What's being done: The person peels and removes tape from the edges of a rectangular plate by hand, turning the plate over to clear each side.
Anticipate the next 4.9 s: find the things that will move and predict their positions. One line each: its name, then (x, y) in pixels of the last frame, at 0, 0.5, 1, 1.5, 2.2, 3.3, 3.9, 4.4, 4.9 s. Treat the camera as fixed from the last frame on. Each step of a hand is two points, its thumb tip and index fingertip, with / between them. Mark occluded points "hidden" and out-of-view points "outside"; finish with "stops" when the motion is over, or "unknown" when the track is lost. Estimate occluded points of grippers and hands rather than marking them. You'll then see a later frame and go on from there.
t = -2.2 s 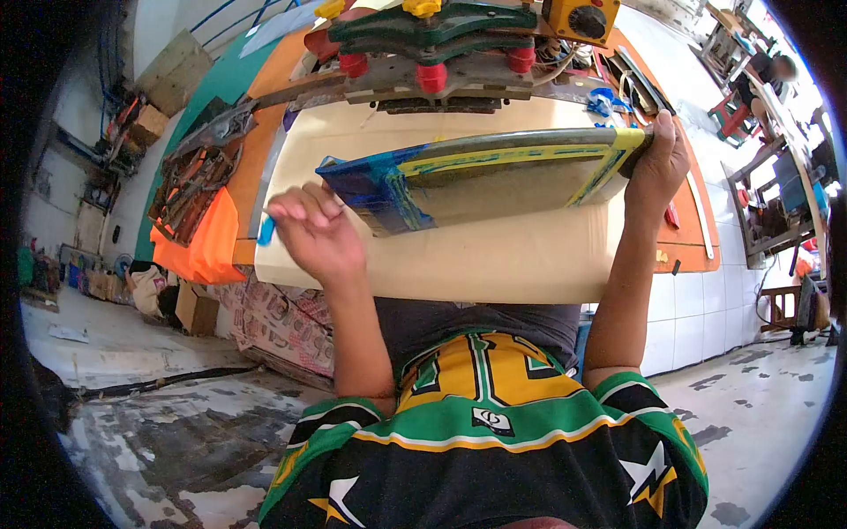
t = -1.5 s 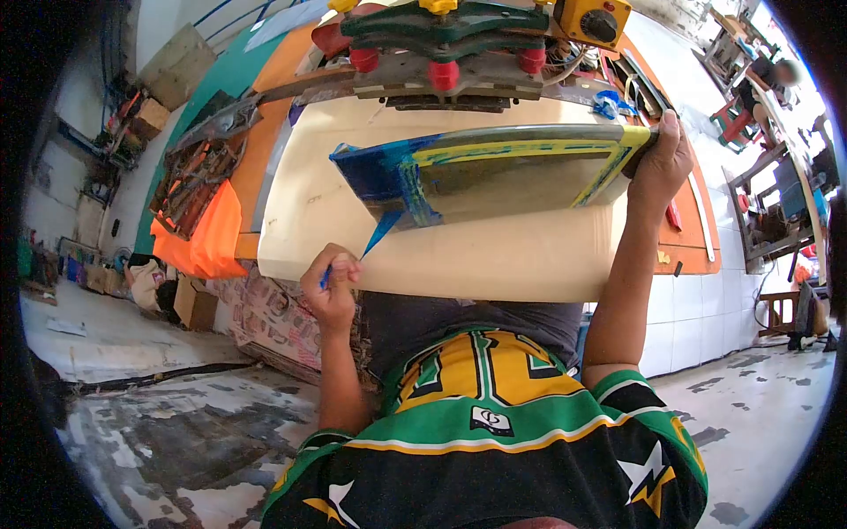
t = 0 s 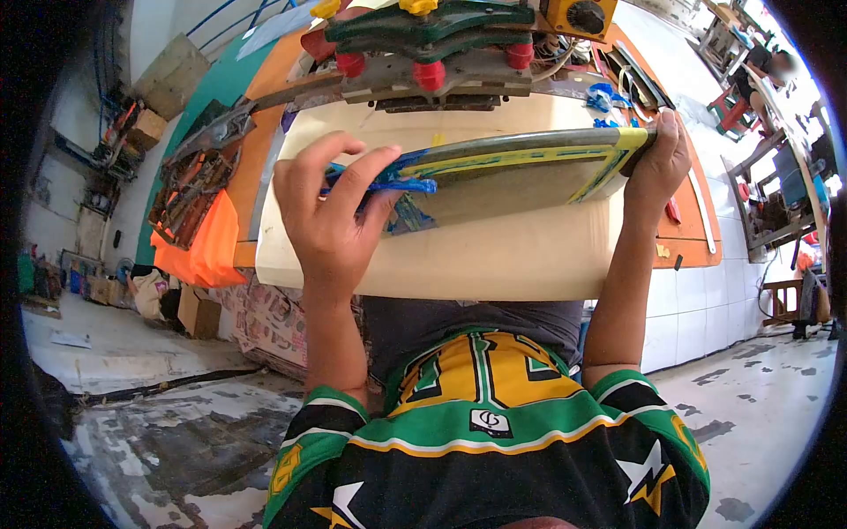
blue tape strip: (384, 183) (313, 153) (395, 177) (388, 164) (280, 181) (276, 199) (302, 166) (303, 211) (320, 229)
left hand: (397, 183)/(386, 148) (340, 136)/(330, 141) (399, 179)/(387, 160) (397, 159)/(386, 151) (303, 154)/(312, 157) (212, 218)/(238, 220) (299, 164)/(313, 162) (332, 202)/(317, 181) (327, 196)/(321, 199)
right hand: (670, 111)/(652, 134) (673, 123)/(653, 143) (673, 118)/(651, 135) (671, 117)/(650, 137) (680, 133)/(655, 146) (677, 125)/(653, 140) (677, 126)/(652, 141) (676, 123)/(652, 135) (672, 116)/(652, 138)

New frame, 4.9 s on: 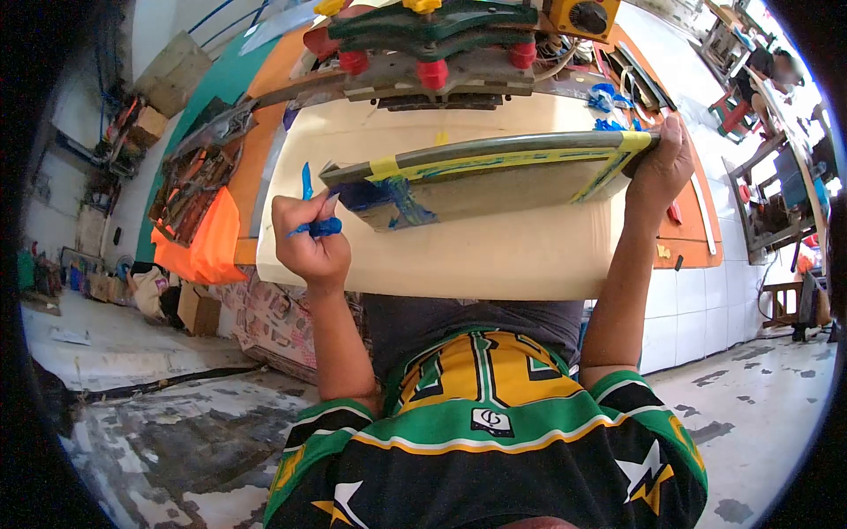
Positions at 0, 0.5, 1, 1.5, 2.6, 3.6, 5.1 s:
rectangular gray metal plate: (490, 177) (489, 179) (486, 176) (488, 179) (486, 182) (494, 195) (487, 189)
blue tape strip: (322, 226) (335, 256) (347, 279) (370, 274) (367, 270) (429, 286) (482, 308)
left hand: (329, 193)/(323, 196) (340, 224)/(333, 227) (354, 254)/(348, 257) (376, 282)/(374, 279) (366, 269)/(354, 264) (447, 274)/(431, 284) (484, 327)/(462, 325)
right hand: (673, 117)/(654, 138) (671, 113)/(650, 137) (668, 108)/(647, 124) (670, 105)/(645, 121) (667, 102)/(642, 120) stops

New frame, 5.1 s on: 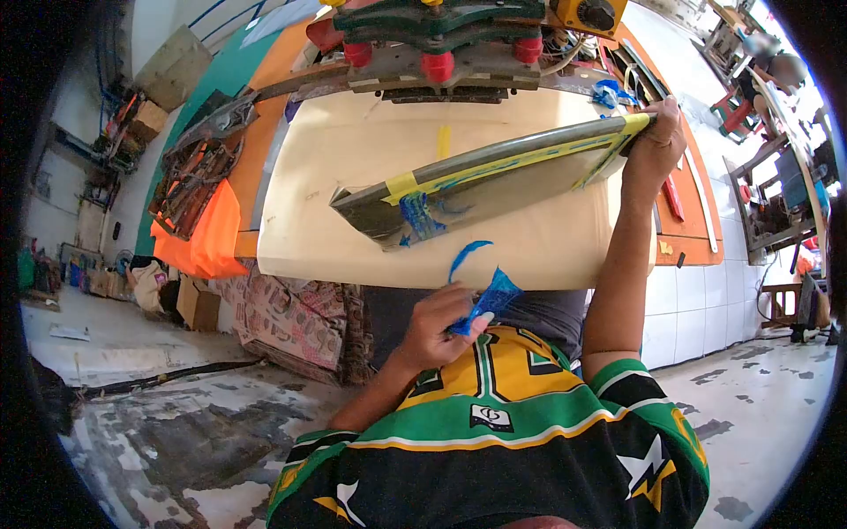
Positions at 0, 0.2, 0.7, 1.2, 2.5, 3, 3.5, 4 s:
rectangular gray metal plate: (492, 183) (494, 181) (488, 174) (497, 174) (515, 163) stops
blue tape strip: (487, 302) (458, 335) (209, 225) (216, 24) (415, 35) (422, 29) (446, 46) (434, 66)
left hand: (489, 321)/(466, 319) (476, 323)/(445, 329) (169, 292)/(234, 256) (164, 71)/(234, 44) (409, 22)/(432, 45) (416, 26)/(432, 49) (433, 33)/(434, 46) (452, 55)/(448, 65)
right hand: (678, 100)/(641, 117) (672, 99)/(643, 115) (672, 97)/(644, 111) (663, 93)/(638, 106) (449, 143)/(446, 128) (446, 158)/(444, 146) (505, 83)/(509, 59) (492, 80)/(497, 49)

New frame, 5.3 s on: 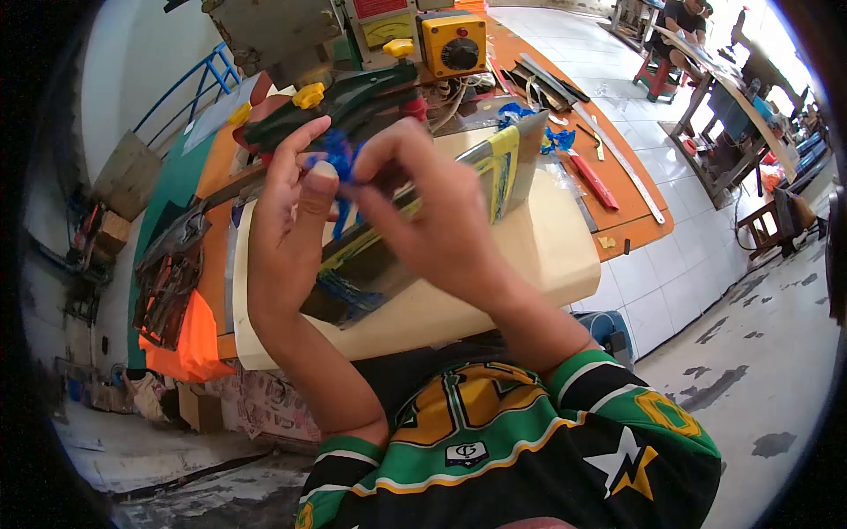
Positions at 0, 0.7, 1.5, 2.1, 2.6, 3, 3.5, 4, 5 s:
blue tape strip: (337, 161) (528, 93) (537, 83) (530, 101) (524, 112) stops
left hand: (322, 158)/(329, 124) (384, 189)/(368, 165) (391, 193)/(370, 169) (390, 195)/(370, 172) (388, 199)/(371, 173) (392, 196)/(371, 171) (390, 199)/(371, 175) (394, 201)/(373, 177) (362, 170)/(350, 150)
right hand: (358, 192)/(369, 167) (531, 82)/(532, 81) (536, 86)/(545, 79) (533, 86)/(533, 86) (535, 92)/(529, 81) (548, 86)/(549, 65) (559, 85)/(566, 62) (559, 78)/(567, 64) (523, 137)/(500, 122)

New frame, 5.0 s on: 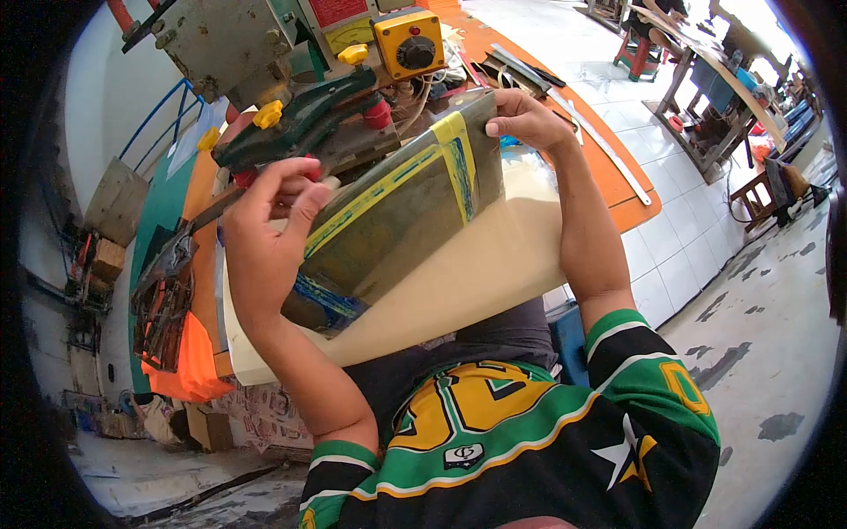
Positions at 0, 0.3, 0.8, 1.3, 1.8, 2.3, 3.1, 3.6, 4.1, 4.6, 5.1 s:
rectangular gray metal plate: (390, 221) (384, 224) (379, 226) (371, 240) (351, 269) (352, 274) (359, 271) stops
yellow tape strip: (467, 161) (470, 163) (464, 163) (449, 197) (411, 231) (409, 235) hidden hidden hidden hidden hidden
left hand: (318, 185)/(307, 166) (223, 303)/(184, 306) (308, 299)/(284, 283) (279, 290)/(274, 280) (259, 291)/(257, 284) (264, 286)/(268, 288) stops
right hand: (488, 131)/(464, 117) (487, 131)/(462, 113) (482, 137)/(456, 112) (454, 154)/(450, 150) (428, 194)/(448, 200) (436, 202)/(458, 186) (429, 256)/(415, 251) (426, 250)/(416, 244) (431, 258)/(417, 253) (427, 257)/(413, 249) (414, 265)/(409, 257)

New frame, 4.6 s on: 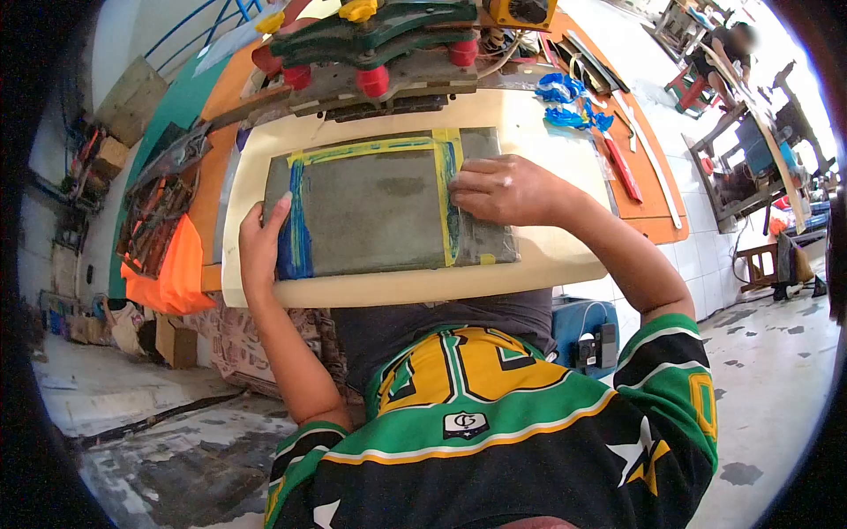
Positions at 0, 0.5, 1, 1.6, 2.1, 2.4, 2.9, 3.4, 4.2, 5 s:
yellow tape strip: hidden hidden hidden hidden hidden hidden (456, 189) (461, 178) (470, 157) (477, 141)
right hand: (477, 210)/(464, 197) (464, 213)/(461, 204) (459, 207)/(460, 199) (455, 202)/(459, 194) (466, 214)/(466, 209) (456, 211)/(458, 200) (454, 185)/(458, 179) (459, 167)/(462, 161) (480, 133)/(477, 139) (505, 116)/(493, 119)

